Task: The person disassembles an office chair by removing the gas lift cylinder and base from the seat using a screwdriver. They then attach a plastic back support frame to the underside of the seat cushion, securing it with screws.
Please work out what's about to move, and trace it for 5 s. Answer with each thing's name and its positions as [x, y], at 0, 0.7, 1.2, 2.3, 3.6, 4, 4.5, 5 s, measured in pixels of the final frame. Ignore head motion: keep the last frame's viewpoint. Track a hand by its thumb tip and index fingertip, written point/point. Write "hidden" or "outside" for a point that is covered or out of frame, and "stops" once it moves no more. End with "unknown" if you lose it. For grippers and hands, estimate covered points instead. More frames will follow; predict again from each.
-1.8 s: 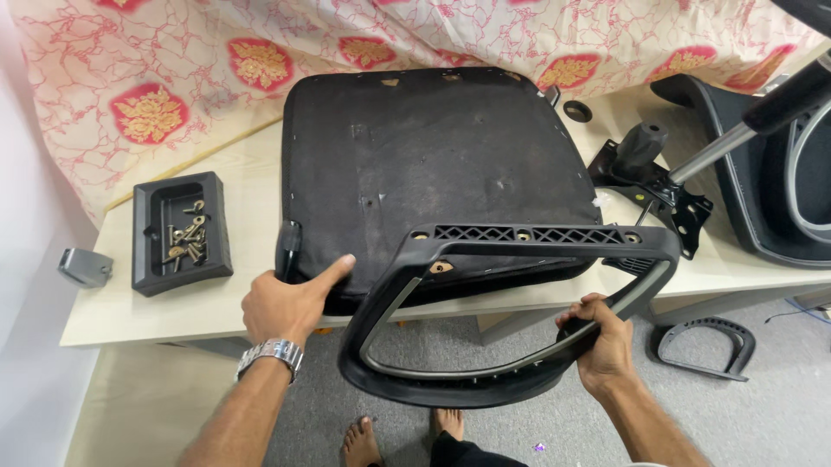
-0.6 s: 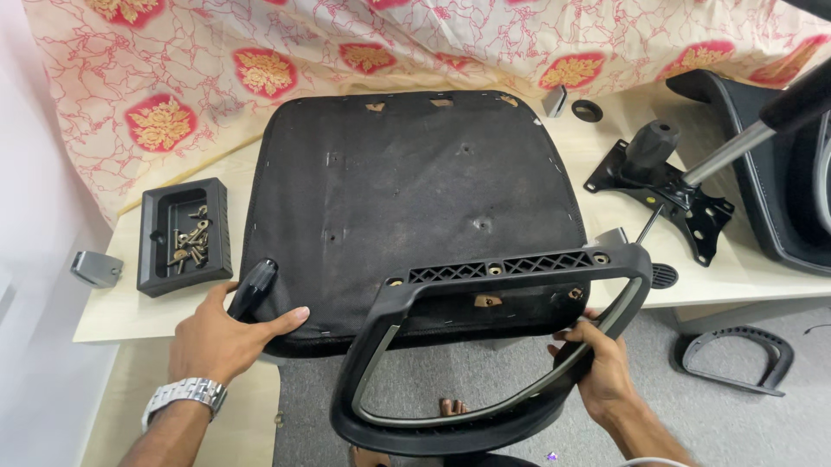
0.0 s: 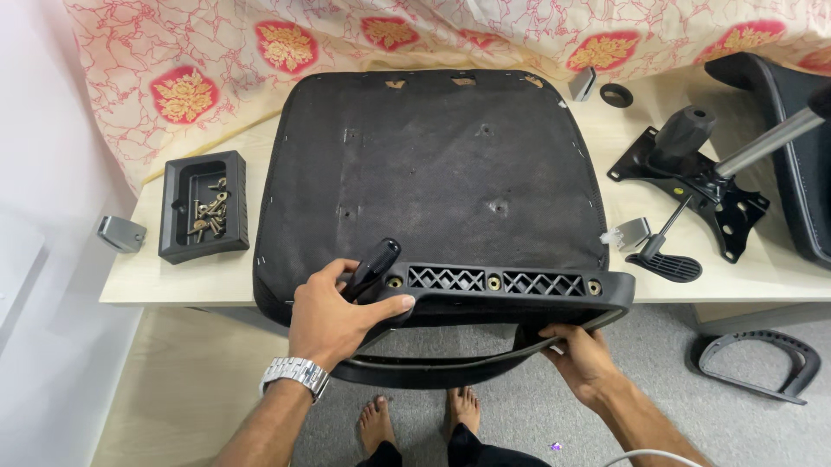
black seat cushion: [428, 192] [428, 192] [423, 192] [413, 196] [402, 209] stops
black plastic loop frame with lattice bar: [491, 296] [484, 308] [482, 306] [484, 314] [482, 323] [485, 327] [477, 335] [472, 334]
black-handled screwdriver: [370, 271] [363, 283] [298, 295] [313, 271] [329, 279] [333, 284] [338, 279] [373, 208]
left hand: [407, 302]/[367, 281] [402, 299]/[369, 305] [362, 297]/[282, 316] [357, 299]/[305, 288] [374, 319]/[340, 321] [375, 324]/[338, 326] [371, 337]/[333, 317] [364, 333]/[313, 266]
right hand: [544, 331]/[547, 320] [546, 331]/[546, 324] [570, 322]/[606, 248] [588, 329]/[599, 233] [589, 315]/[621, 266] [578, 259]/[588, 232] [369, 257]/[373, 258] [394, 173]/[394, 204]

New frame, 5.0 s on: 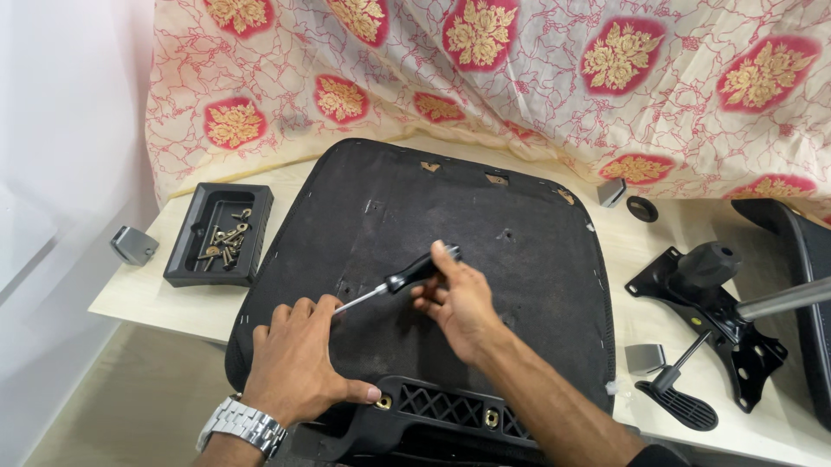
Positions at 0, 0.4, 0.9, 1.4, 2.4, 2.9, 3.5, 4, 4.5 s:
black plastic loop frame with lattice bar: [486, 428] [483, 432] [473, 440] [484, 422] [477, 421] [469, 420] [473, 417] stops
black-handled screwdriver: [409, 275] [531, 242] [428, 371] [439, 353] [462, 387] [438, 391] [436, 376] [401, 365] [425, 370]
brass screw: hidden hidden hidden hidden [340, 322] [388, 391] stops
left hand: [375, 403]/[336, 319] [374, 404]/[341, 324] [364, 401]/[338, 328] [217, 261]/[211, 250] [338, 323]/[342, 325] [380, 385]/[384, 383] [386, 422]/[386, 354] [374, 465]/[331, 430] [371, 451]/[358, 419]
right hand: [436, 246]/[430, 275] [512, 217]/[519, 222] [421, 442]/[422, 395] [434, 421]/[432, 379] [433, 421]/[451, 403] [388, 399]/[396, 389] [393, 389]/[405, 394] [369, 390]/[386, 391] [387, 392]/[394, 390]

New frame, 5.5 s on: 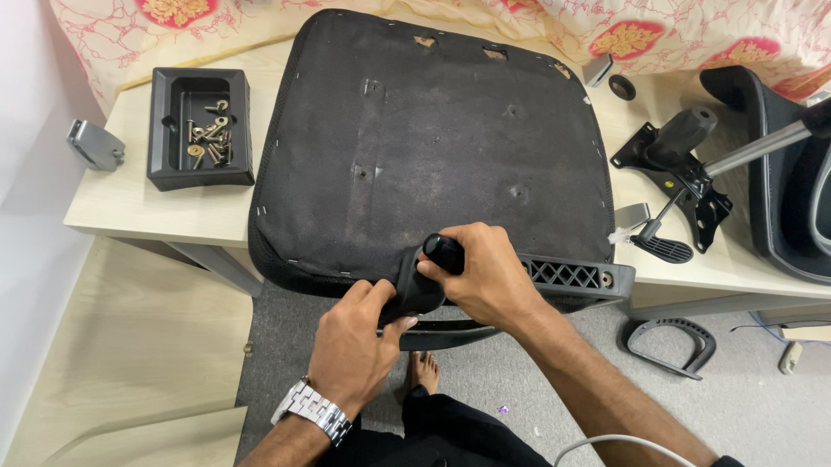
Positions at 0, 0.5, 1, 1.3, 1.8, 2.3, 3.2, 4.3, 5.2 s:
left hand: [411, 320]/[393, 301] [416, 327]/[388, 310] [413, 330]/[388, 307] [415, 328]/[389, 304] [411, 322]/[392, 302] [408, 328]/[388, 297] [406, 331]/[367, 312] [405, 324]/[390, 306] [408, 327]/[381, 310]

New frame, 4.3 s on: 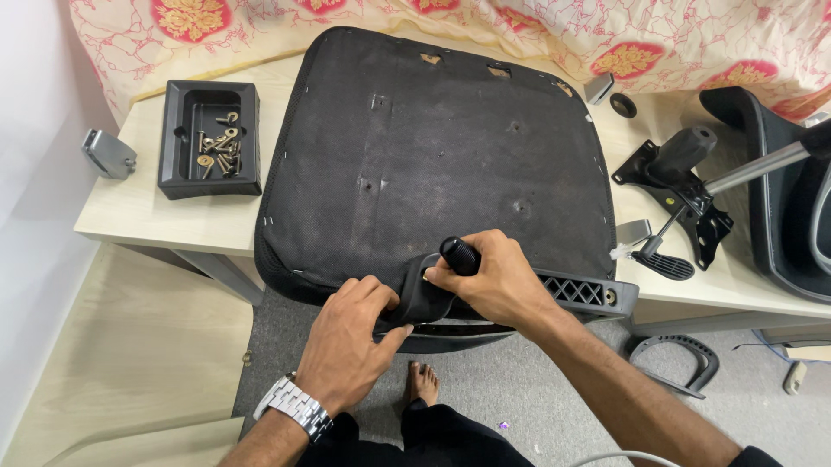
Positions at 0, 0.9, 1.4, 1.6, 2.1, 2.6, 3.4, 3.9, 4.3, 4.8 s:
black-handled screwdriver: [460, 257] [443, 266] [436, 279] [432, 273] [441, 262] [446, 264] [437, 262] [458, 273] [458, 270] [492, 192]
left hand: [409, 331]/[394, 313] [412, 335]/[385, 317] [373, 260]/[352, 263] [392, 300]/[377, 224] [408, 311]/[384, 227] [406, 309]/[383, 227] [409, 313]/[384, 229] [404, 332]/[383, 226] [402, 337]/[383, 228] [408, 326]/[382, 229]
right hand: [432, 274]/[447, 286] [420, 271]/[445, 288] [432, 287]/[431, 275] [422, 280]/[442, 287] [422, 271]/[444, 281] [424, 279]/[435, 276] [430, 272]/[440, 281] [454, 323]/[431, 254] [450, 312]/[433, 256] [476, 222]/[477, 189]

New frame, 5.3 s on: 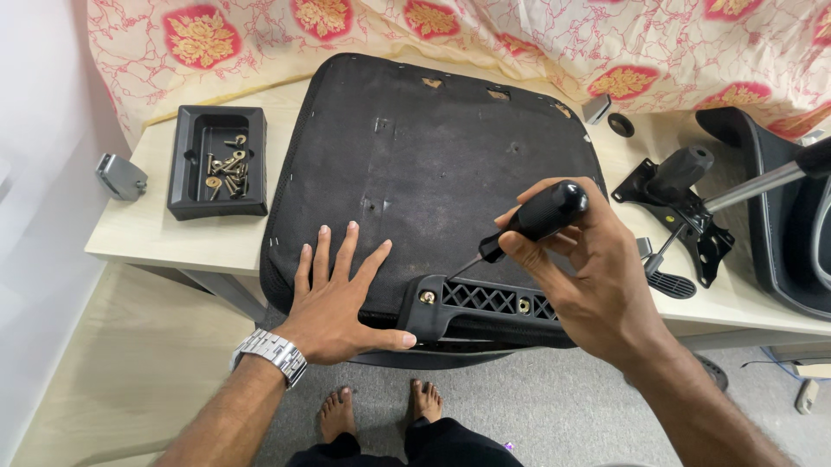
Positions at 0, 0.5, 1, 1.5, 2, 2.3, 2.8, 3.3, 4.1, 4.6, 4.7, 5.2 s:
black-handled screwdriver: [522, 227] [508, 241] [500, 241] [490, 235] [472, 242] [495, 234] [479, 229] [480, 229] [464, 242] [471, 239] [465, 235] [470, 233]
left hand: [411, 345]/[386, 247] [413, 342]/[387, 246] [411, 341]/[386, 246] [411, 343]/[384, 248] [410, 344]/[384, 247] [408, 343]/[384, 247] [444, 322]/[428, 256] [453, 271]/[455, 278] [446, 286]/[448, 290] [445, 281]/[442, 289] [444, 282]/[453, 285] [444, 284]/[438, 285]
right hand: [508, 244]/[522, 215] [489, 263]/[502, 233] [477, 268]/[487, 229] [482, 258]/[481, 213] [475, 260]/[456, 220] [497, 251]/[496, 208] [441, 234]/[515, 242] [487, 238]/[468, 204] [454, 254]/[473, 212] [463, 226]/[462, 216] [468, 234]/[461, 211] [436, 252]/[450, 224]

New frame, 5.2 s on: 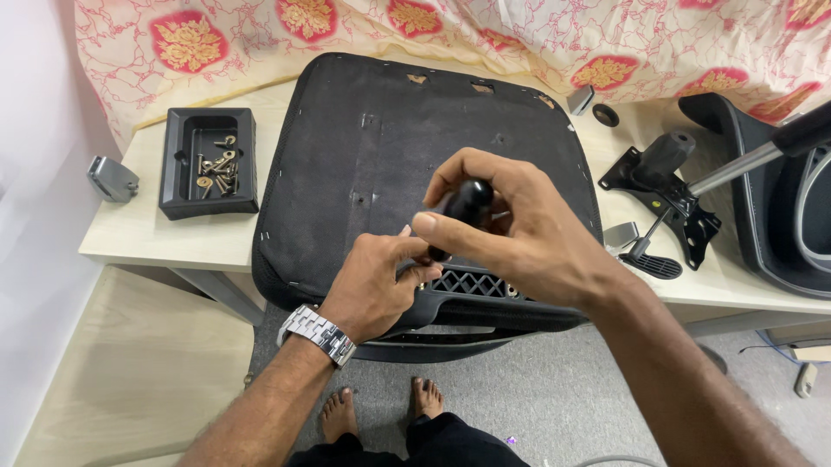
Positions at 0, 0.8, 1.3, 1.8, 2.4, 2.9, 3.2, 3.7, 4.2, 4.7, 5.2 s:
black-handled screwdriver: [457, 218] [438, 218] [437, 224] [462, 217] [466, 206] [460, 212] [449, 218] [455, 221] stops
left hand: [437, 272]/[431, 274] [432, 267]/[440, 263] [428, 267]/[435, 255] [436, 250]/[439, 265] [466, 256]/[448, 233] [469, 258]/[448, 235] [459, 265]/[454, 229] [472, 273]/[443, 194] [457, 285]/[431, 251] [456, 279]/[432, 245] [461, 279]/[434, 253]
right hand: [421, 230]/[435, 206] [449, 235]/[443, 185] [437, 235]/[450, 196] [459, 237]/[434, 192] [453, 227]/[450, 199] [452, 232]/[504, 233] [458, 232]/[463, 201] [443, 231]/[452, 198] [451, 253]/[483, 220] [438, 236]/[455, 207] [428, 239]/[458, 209]

